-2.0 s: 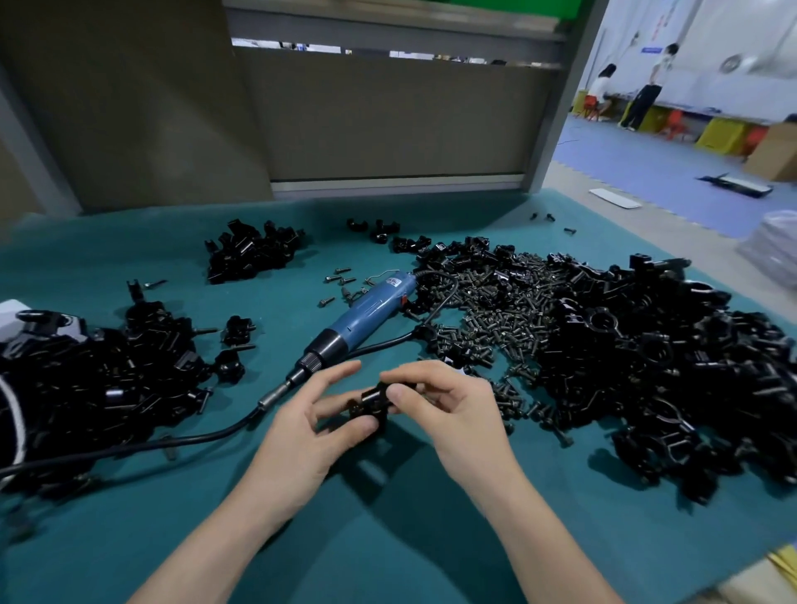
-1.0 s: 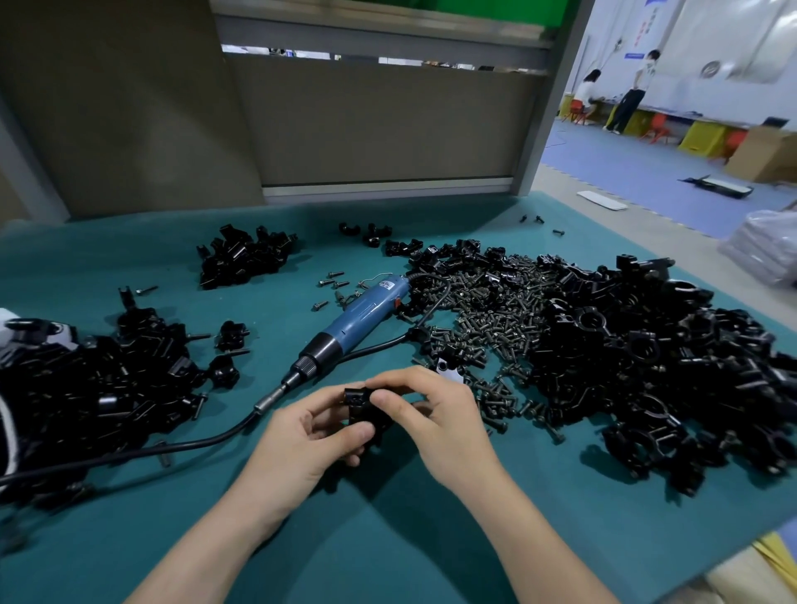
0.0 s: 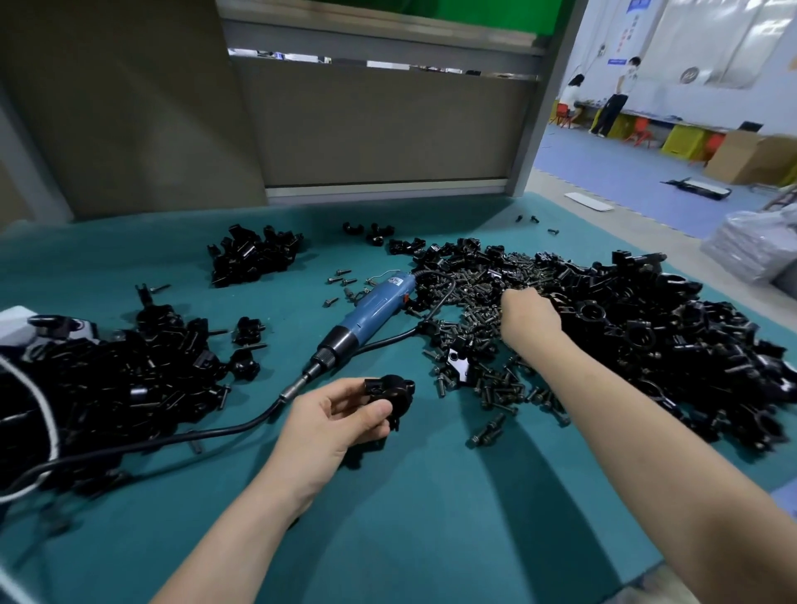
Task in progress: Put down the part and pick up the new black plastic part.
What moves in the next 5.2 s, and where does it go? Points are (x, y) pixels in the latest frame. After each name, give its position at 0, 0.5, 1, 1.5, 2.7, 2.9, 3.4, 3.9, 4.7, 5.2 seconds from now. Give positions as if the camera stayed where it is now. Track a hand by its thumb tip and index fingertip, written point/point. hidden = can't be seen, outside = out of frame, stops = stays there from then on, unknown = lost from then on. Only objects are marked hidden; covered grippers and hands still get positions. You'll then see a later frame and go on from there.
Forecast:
small dark metal screw: hidden (438, 302) (407, 341) (372, 384) stops
right hand: (528, 323)/(516, 325) (449, 303)/(447, 292) (380, 376)/(381, 370) (377, 379)/(379, 377) (487, 310)/(469, 309) (480, 313)/(470, 319) (478, 320)/(473, 322) (493, 301)/(489, 298) (479, 309)/(473, 306) (455, 327)/(450, 319)

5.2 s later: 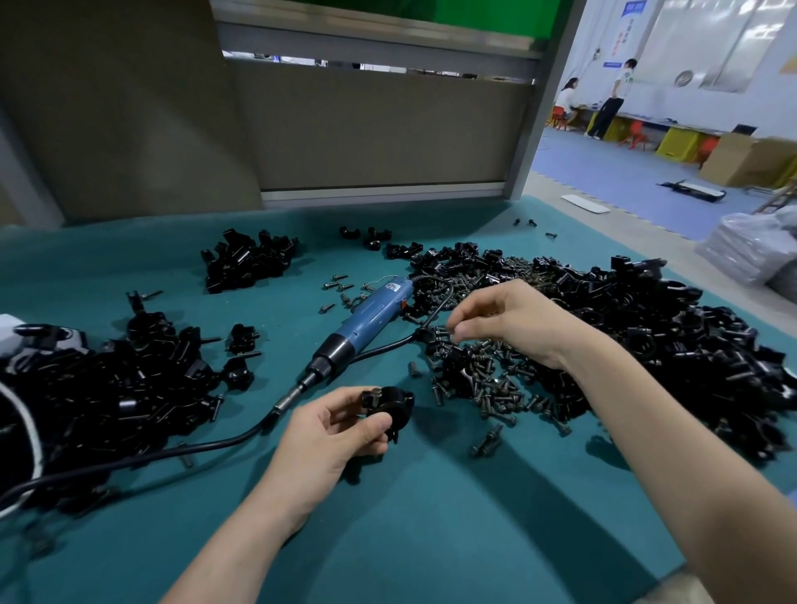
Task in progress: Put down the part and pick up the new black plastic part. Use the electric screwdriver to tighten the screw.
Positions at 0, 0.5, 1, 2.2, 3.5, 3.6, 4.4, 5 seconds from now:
black plastic clamp: (390, 407) (392, 408) (394, 411) (327, 401) (306, 392) stops
blue electric screwdriver: (360, 328) (360, 328) (360, 328) (360, 328) (413, 250) (416, 235) (402, 226) (396, 231)
small dark metal screw: (369, 400) (369, 401) (373, 402) (324, 382) hidden hidden hidden hidden
small dark metal screw: (448, 334) (414, 390) (404, 393) (342, 388) hidden hidden hidden hidden
left hand: (388, 422)/(387, 394) (389, 424)/(390, 397) (392, 428)/(394, 399) (366, 394)/(357, 402) (338, 384)/(318, 407) (332, 380)/(310, 408) (334, 386)/(322, 414) (336, 387)/(321, 387)
right hand: (454, 336)/(449, 327) (404, 373)/(411, 379) (388, 384)/(408, 398) (349, 370)/(350, 423) (424, 198)/(414, 201) (428, 182)/(416, 186) (398, 185)/(393, 186) (393, 189)/(382, 199)

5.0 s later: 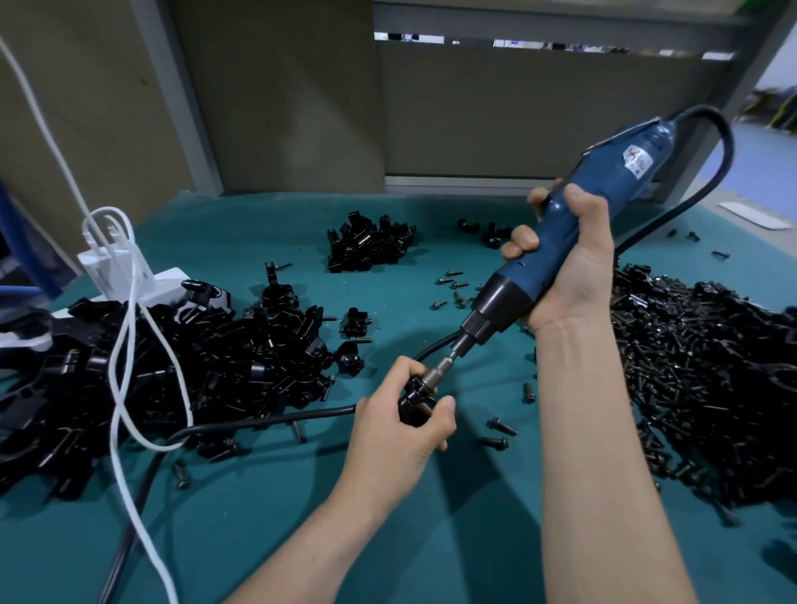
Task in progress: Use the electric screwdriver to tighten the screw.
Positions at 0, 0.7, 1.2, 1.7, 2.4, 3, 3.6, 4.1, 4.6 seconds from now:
black plastic clamp: (417, 401) (415, 401) (414, 401) (427, 421) stops
blue electric screwdriver: (558, 239) (552, 238) (544, 238) (572, 247) (575, 241) (570, 245) (567, 244) (559, 246) (551, 245)
left hand: (455, 402)/(437, 398) (451, 395)/(430, 405) (448, 394)/(427, 405) (459, 387)/(470, 420) (441, 380)/(451, 411) stops
right hand: (556, 188)/(550, 200) (545, 187)/(538, 201) (533, 190)/(529, 193) (603, 197)/(567, 169) (616, 188)/(579, 163) (606, 194)/(573, 171) (601, 198)/(567, 172) (581, 198)/(553, 186) (571, 200)/(543, 188)

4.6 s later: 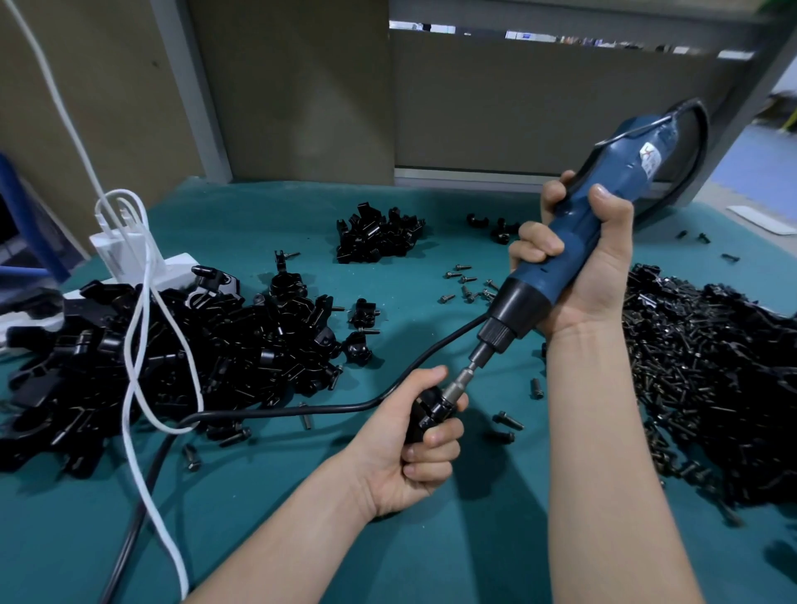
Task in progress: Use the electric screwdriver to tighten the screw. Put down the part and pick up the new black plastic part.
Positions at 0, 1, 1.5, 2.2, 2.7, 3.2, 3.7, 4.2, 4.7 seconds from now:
black plastic clamp: (430, 411) (427, 411) hidden hidden (348, 361) (368, 338) stops
blue electric screwdriver: (567, 240) (553, 236) (551, 239) (547, 295) (545, 318) (518, 328) (531, 340) (543, 334) (561, 341)
black plastic clamp: hidden hidden hidden hidden hidden hidden hidden (516, 231) (484, 239)
right hand: (592, 194)/(562, 182) (578, 193)/(546, 178) (568, 196)/(542, 183) unknown

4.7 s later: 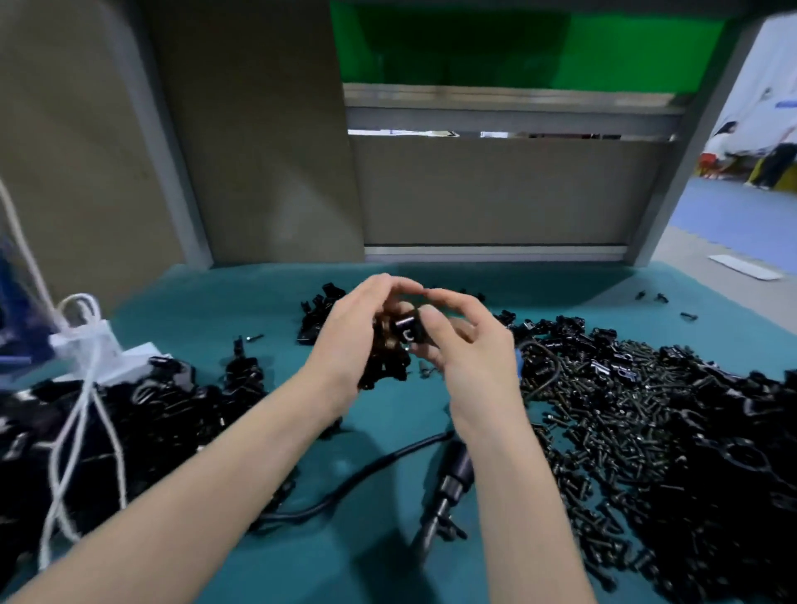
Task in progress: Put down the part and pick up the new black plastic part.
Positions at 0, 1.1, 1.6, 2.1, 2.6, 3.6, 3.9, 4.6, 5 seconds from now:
black plastic clamp: (402, 329) (360, 457) (357, 463) (355, 464) (369, 484) (375, 481) stops
left hand: (386, 283)/(423, 297) (378, 483)/(379, 436) (377, 492)/(375, 434) (371, 491)/(362, 431) (378, 515)/(373, 476) (373, 508)/(373, 479) (376, 507)/(376, 480) (374, 505)/(375, 482) (370, 506)/(375, 472)
right hand: (425, 309)/(419, 296) (375, 453)/(354, 439) (380, 452)/(359, 462) (373, 468)/(362, 443) (371, 498)/(356, 464) (376, 510)/(370, 461) (578, 441)/(566, 434) (558, 414)/(571, 396) (531, 469)/(514, 452)

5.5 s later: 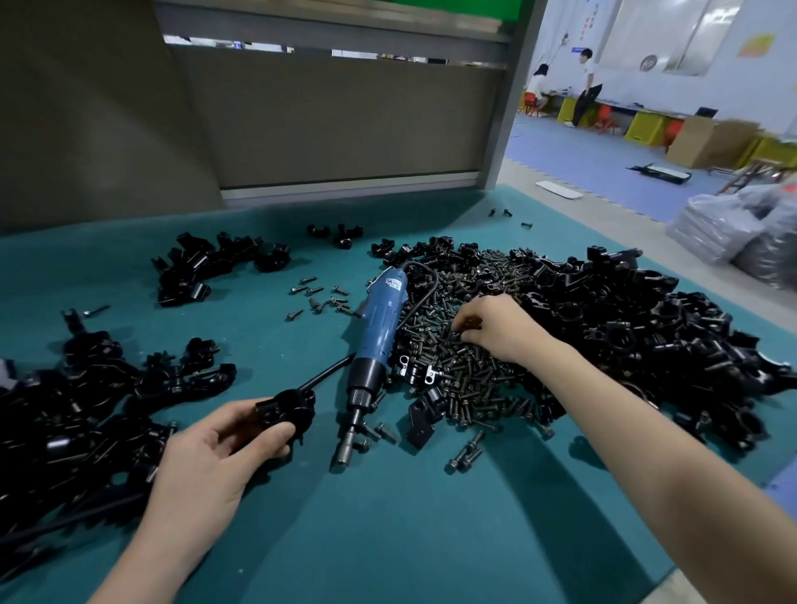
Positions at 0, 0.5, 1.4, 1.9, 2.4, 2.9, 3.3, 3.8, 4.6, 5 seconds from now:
right hand: (464, 332)/(452, 326) (465, 335)/(456, 331) (448, 322)/(448, 315) (473, 294)/(449, 299) (459, 333)/(453, 330) (463, 313)/(460, 310) (448, 326)/(441, 324) (444, 311)/(443, 307) (308, 378)/(298, 377) (303, 377)/(295, 377)

